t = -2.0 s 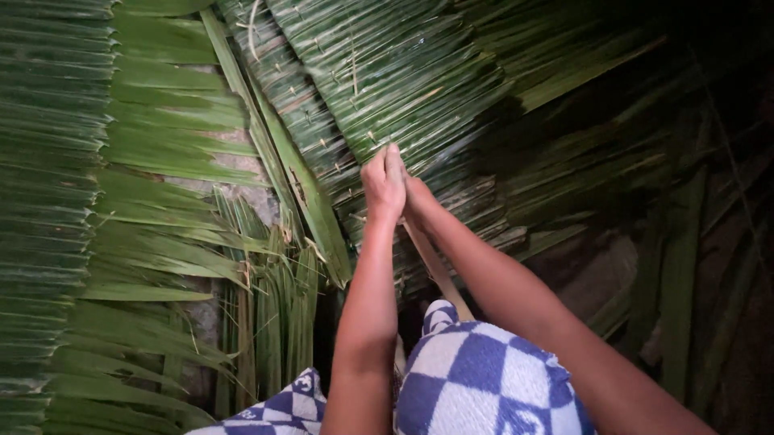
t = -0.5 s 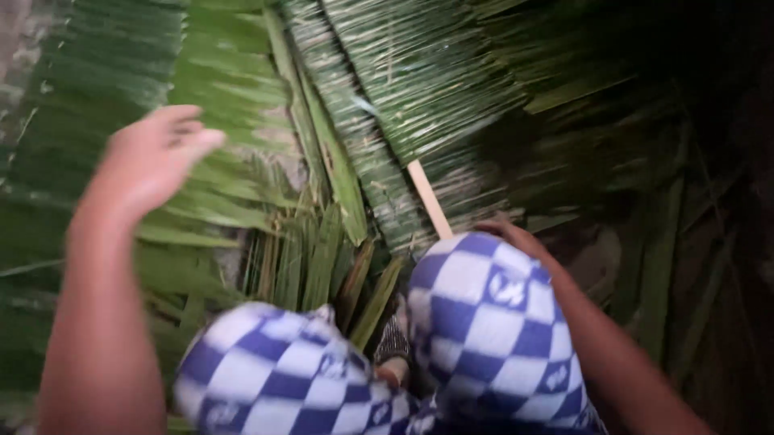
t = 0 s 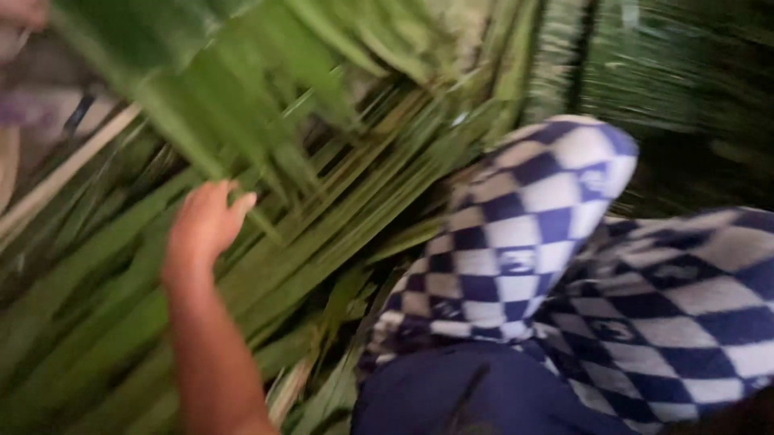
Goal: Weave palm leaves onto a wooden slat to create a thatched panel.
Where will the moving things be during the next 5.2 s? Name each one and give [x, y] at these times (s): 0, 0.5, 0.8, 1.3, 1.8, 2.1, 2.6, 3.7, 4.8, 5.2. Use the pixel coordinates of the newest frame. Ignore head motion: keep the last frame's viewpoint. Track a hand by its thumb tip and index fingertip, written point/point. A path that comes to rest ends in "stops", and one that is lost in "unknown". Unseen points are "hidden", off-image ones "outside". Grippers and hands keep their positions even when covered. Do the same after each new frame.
long green palm leaves: hidden [311, 198] [326, 151] [456, 173] [457, 152] [441, 153] [423, 149] [478, 137] [607, 81] outside
left hand: [256, 199]/[236, 191] [329, 202]/[321, 193] [299, 170]/[299, 174] [320, 210]/[318, 215] [340, 142]/[332, 137] [335, 115]/[331, 121] outside [499, 118]/[484, 89] [492, 133]/[456, 86] outside/[759, 4]

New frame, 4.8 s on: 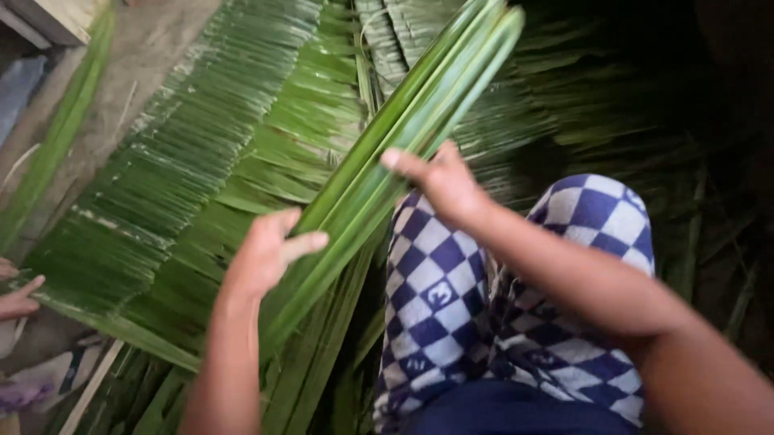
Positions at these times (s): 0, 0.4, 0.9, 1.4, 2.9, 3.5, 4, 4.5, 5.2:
long green palm leaves: [369, 181] [485, 95] [468, 206] [464, 183] [447, 182] [450, 165] [445, 170] [450, 168] [523, 156]
thatched palm panel on a wooden slat: [484, 79] [484, 79] [484, 79] [484, 79] [484, 79] [489, 90] [480, 85] [478, 71] [486, 99]
left hand: [325, 241]/[302, 221] [441, 115]/[420, 109] [455, 208]/[442, 203] [461, 176]/[448, 176] [456, 182]/[449, 182] [484, 184]/[459, 164] [486, 167]/[453, 166] [481, 159]/[474, 161] [471, 165]/[465, 168]
right hand: [382, 153]/[386, 147] [520, 61]/[535, 45] [498, 187]/[505, 188] [484, 168]/[486, 175] [467, 163]/[470, 177] [467, 158]/[470, 174] [472, 164]/[472, 180] [484, 152]/[485, 168] [597, 115]/[589, 128]

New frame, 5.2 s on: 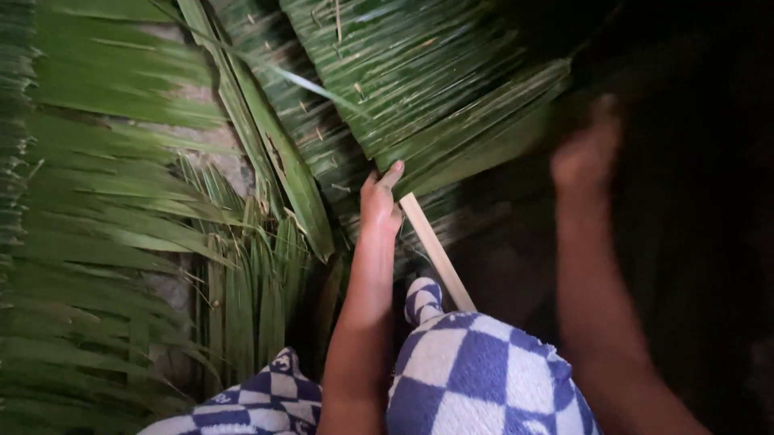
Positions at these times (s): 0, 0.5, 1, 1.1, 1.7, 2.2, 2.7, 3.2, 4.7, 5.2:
long green palm leaves: [472, 135] [471, 141] [471, 152] [468, 147] [467, 140] [474, 150] [475, 142] [467, 138] [459, 126] [458, 119]
thatched palm panel on a wooden slat: [405, 60] [404, 47] [415, 81] [416, 81] [423, 85] [424, 88] [426, 81] stops
left hand: [402, 161]/[393, 160] [406, 162]/[397, 161] [407, 193]/[410, 211] [406, 193]/[407, 212] [412, 160]/[409, 173] [407, 160]/[404, 164] [408, 161]/[405, 162] [390, 155]/[383, 160] [386, 167]/[390, 176] [397, 139]/[384, 139]
right hand: [588, 85]/[568, 93] [416, 155]/[438, 145] [420, 156]/[429, 159] [421, 154]/[425, 163] [424, 167]/[428, 168] [433, 176]/[434, 186] [423, 169]/[429, 176] [422, 149]/[427, 158] [405, 133]/[416, 138] [406, 136]/[420, 128]

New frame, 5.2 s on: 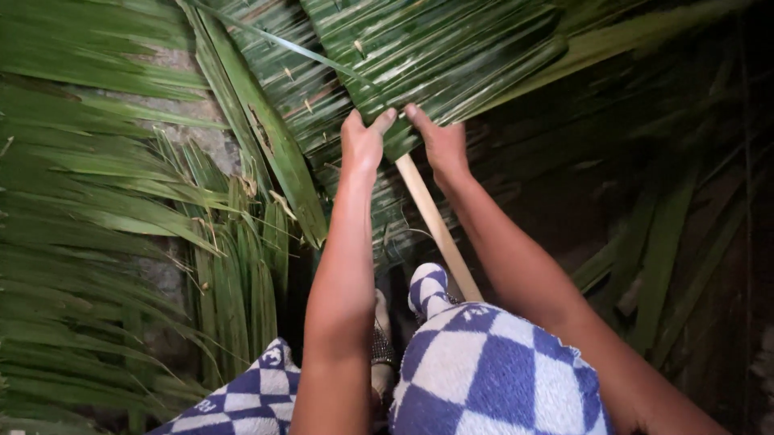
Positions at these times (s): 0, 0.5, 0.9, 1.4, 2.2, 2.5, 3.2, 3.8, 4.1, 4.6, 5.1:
long green palm leaves: [466, 87] [467, 100] [475, 90] [463, 95] [477, 93] [469, 93] [475, 100] stops
thatched palm panel on a wooden slat: [423, 42] outside outside outside [427, 2] [420, 9] [423, 16] [421, 9] stops
thin stitching strip: [266, 36] [266, 36] [266, 36] [266, 36] [247, 15] [190, 149] [301, 178] [398, 293] [269, 265] [355, 226] [333, 225]
left hand: [395, 112]/[381, 110] [395, 105]/[384, 100] [398, 99]/[385, 93] [394, 102]/[363, 111] outside outside [387, 99]/[383, 99] [396, 115]/[391, 114] [394, 106]/[389, 109] [411, 106]/[401, 100] [377, 135]/[373, 118]
right hand: [405, 109]/[421, 98] [398, 107]/[406, 123] [411, 97]/[412, 107] [407, 105]/[411, 116] [408, 109]/[409, 112] [404, 103]/[410, 109] [400, 93]/[407, 115] [402, 104]/[406, 122] [404, 101]/[410, 122] [403, 103]/[414, 116] [409, 100]/[416, 114]

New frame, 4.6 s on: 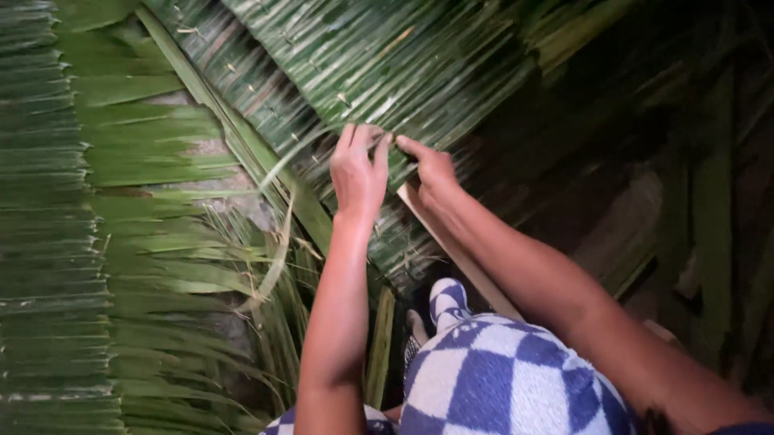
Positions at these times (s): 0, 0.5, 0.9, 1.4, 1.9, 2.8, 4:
thin stitching strip: [278, 254] [316, 246] [299, 249] [300, 254] [294, 248] [306, 254] [337, 284]
left hand: [389, 138]/[378, 136] [373, 166]/[367, 154] [345, 134]/[350, 134] [364, 141]/[369, 137] [374, 140]/[373, 135] [375, 142]/[363, 136] [397, 168]/[398, 168]

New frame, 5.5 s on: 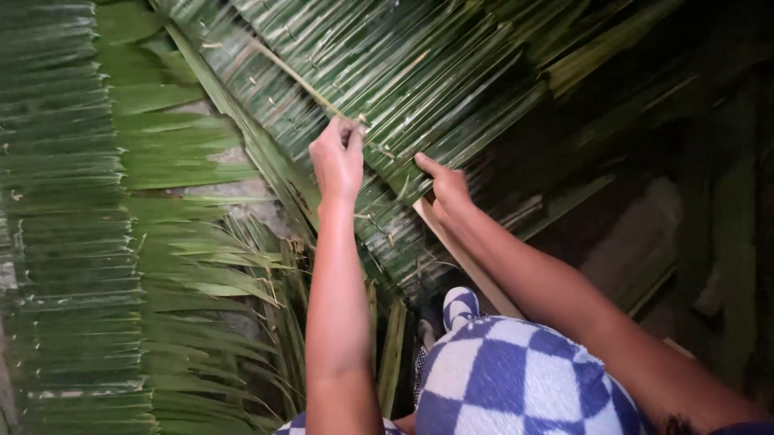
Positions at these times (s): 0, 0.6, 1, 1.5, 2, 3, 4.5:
thatched palm panel on a wooden slat: [399, 73] [405, 83] [407, 81] [404, 88] [408, 80] [409, 85] [386, 95]
thin stitching strip: [317, 97] [325, 173] [361, 119] [348, 116] [337, 204] [334, 135] [346, 175]
left hand: [363, 135]/[362, 136] [383, 137]/[380, 140] [383, 140]/[377, 144] [418, 191]/[412, 184] [309, 194]/[335, 166] [415, 185]/[415, 201] [378, 182]/[406, 192]
right hand: [418, 157]/[430, 164] [412, 156]/[422, 164] [411, 154]/[423, 163] [417, 160]/[426, 166] [417, 154]/[425, 161] [417, 157]/[424, 166] [411, 189]/[416, 206]

